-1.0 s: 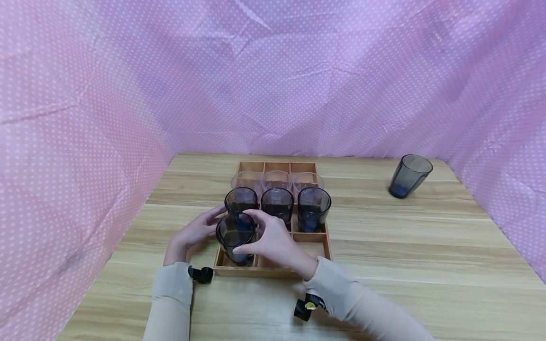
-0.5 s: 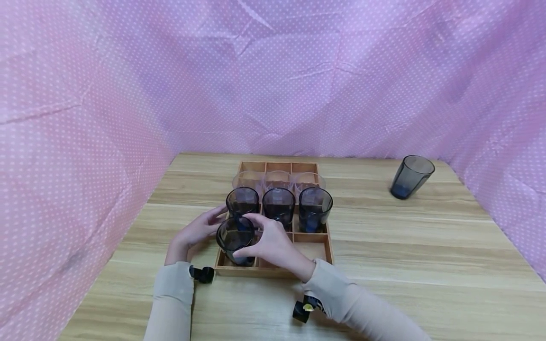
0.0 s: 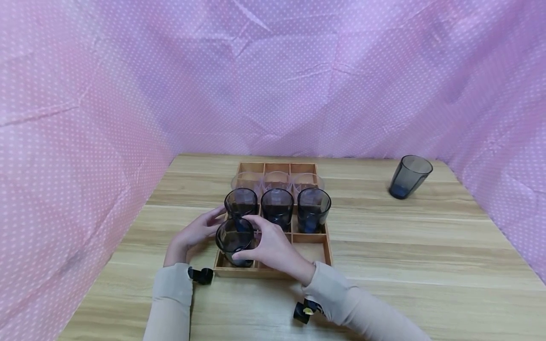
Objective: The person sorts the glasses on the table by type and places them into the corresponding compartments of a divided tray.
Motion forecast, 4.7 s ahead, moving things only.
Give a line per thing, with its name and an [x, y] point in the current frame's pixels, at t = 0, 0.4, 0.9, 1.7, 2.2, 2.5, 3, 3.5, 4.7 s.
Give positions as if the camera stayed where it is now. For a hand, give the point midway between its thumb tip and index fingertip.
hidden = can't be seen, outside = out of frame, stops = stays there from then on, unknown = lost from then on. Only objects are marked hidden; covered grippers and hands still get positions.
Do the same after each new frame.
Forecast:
right hand: [232, 237] [242, 238] [269, 234] [308, 229] [322, 228] [333, 227] [363, 219] [393, 213] [425, 178]

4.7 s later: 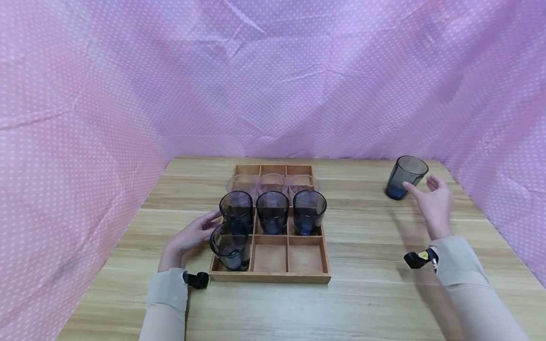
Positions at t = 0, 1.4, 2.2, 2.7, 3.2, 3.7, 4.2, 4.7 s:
smoky gray glass tumbler: [406, 177] [401, 184] [393, 209] [379, 221] [345, 229] [308, 229] [280, 232] [274, 238]
right hand: [421, 178] [409, 178] [401, 205] [387, 218] [350, 225] [312, 224] [283, 228] [276, 233]

